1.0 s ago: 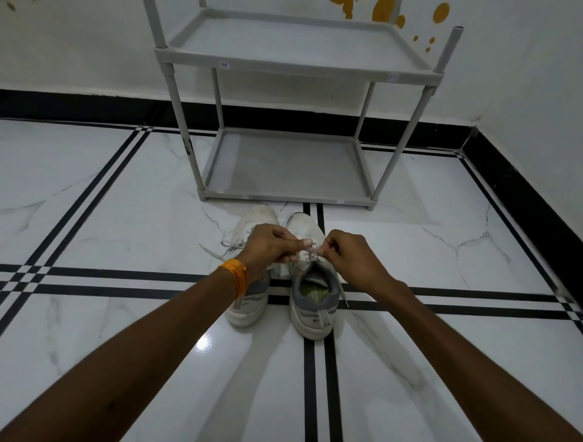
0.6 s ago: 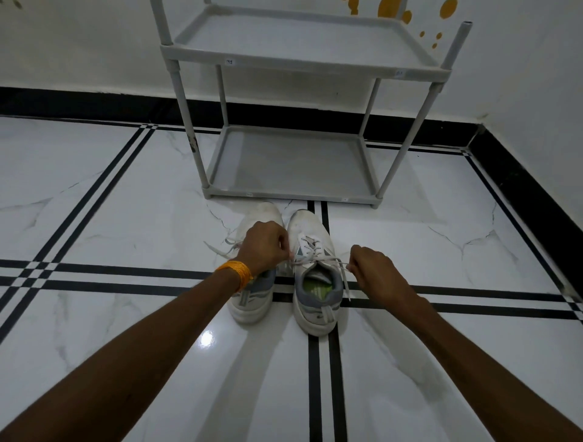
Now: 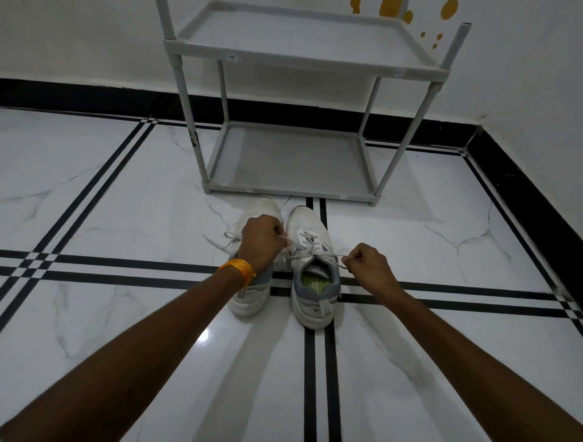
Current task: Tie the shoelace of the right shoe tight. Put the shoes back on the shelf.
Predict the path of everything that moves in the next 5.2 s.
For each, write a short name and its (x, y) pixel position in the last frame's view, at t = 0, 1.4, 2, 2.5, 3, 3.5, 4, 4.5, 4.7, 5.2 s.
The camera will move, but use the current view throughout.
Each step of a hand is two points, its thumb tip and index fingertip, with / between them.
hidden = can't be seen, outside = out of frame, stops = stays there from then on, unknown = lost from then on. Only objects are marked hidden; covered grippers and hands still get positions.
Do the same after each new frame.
white left sneaker: (254, 258) (254, 258) (254, 258) (254, 258) (249, 257) (265, 216) outside outside outside outside
white right sneaker: (312, 264) (312, 264) (312, 264) (312, 264) (300, 261) (315, 231) outside outside outside outside
white shoelace of the right sneaker: (314, 252) (318, 245) (315, 254) (313, 253) (303, 246) (315, 224) outside outside outside (343, 1)
left hand: (286, 239)/(283, 238) (307, 244)/(312, 216) (288, 255)/(295, 249) (290, 253)/(293, 252) (239, 259)/(232, 249) (248, 240)/(244, 222) outside outside outside (286, 2)/(275, 1)
right hand: (346, 257)/(349, 263) (326, 258)/(328, 240) (344, 271)/(340, 264) (334, 260)/(337, 263) (311, 269)/(318, 266) (337, 253)/(330, 237) (476, 9)/outside outside outside (362, 12)/(362, 19)

